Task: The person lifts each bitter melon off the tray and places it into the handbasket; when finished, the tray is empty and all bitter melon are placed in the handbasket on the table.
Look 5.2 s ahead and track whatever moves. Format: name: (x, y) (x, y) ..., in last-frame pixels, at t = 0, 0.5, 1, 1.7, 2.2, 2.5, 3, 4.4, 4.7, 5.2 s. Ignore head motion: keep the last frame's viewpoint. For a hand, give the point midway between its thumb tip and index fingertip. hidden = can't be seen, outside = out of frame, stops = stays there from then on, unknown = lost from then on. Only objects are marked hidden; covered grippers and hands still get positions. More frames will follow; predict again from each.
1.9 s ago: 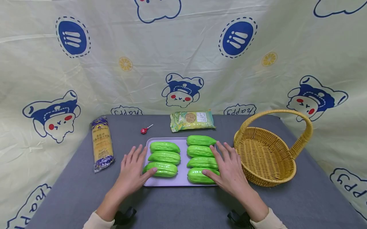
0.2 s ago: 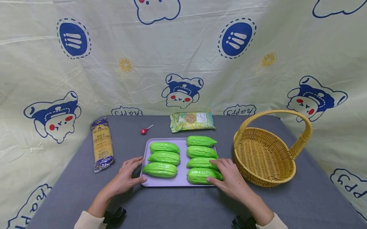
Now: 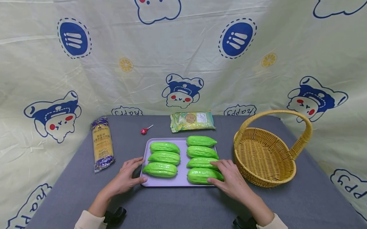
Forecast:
green bitter melon: (204, 176) (204, 176) (204, 176) (204, 175) (204, 175) (205, 174) (211, 168) (253, 153) (257, 150) (261, 144)
right hand: (215, 170) (215, 172) (215, 173) (214, 174) (214, 173) (215, 173) (221, 167) (263, 153) (267, 149) (272, 143)

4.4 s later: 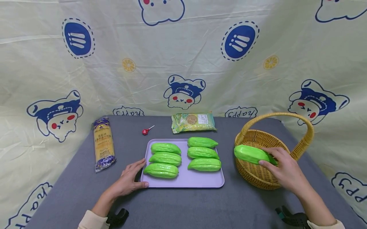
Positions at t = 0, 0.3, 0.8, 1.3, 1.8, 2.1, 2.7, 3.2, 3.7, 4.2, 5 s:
green bitter melon: (255, 155) (259, 152) (263, 146) (263, 141) (261, 137) (260, 137) (259, 140) (257, 141) stops
right hand: (264, 155) (269, 151) (273, 145) (273, 139) (269, 136) (268, 136) (267, 138) (266, 140) stops

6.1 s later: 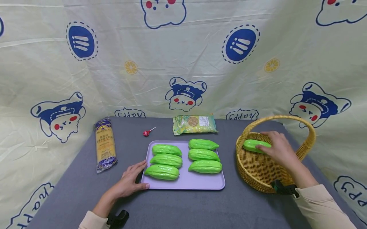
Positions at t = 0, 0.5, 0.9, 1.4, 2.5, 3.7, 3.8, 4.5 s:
right hand: (263, 139) (256, 144) (248, 150) (232, 157) (216, 165) (213, 168) stops

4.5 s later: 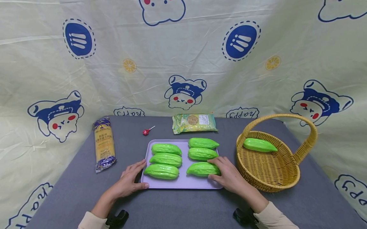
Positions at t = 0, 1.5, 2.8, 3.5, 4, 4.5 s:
green bitter melon: (204, 169) (229, 153) (259, 151) (263, 149) stops
right hand: (214, 168) (240, 153) (270, 151) (273, 148) stops

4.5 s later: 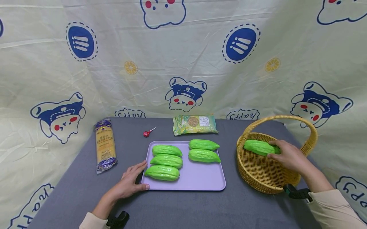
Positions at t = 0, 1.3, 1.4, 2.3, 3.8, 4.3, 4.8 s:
green bitter melon: (263, 148) (263, 155) (263, 155) (263, 156) stops
right hand: (271, 148) (271, 155) (272, 155) (273, 156) (270, 153) (270, 149) (265, 151)

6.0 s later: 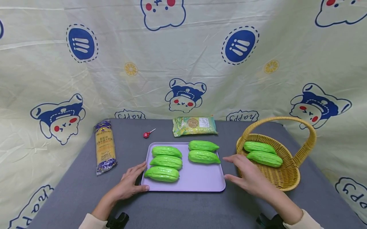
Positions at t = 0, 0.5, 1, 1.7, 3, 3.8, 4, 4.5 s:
right hand: (229, 167) (213, 173) (201, 175) (186, 176) (172, 173) (172, 174) (172, 175) (176, 174)

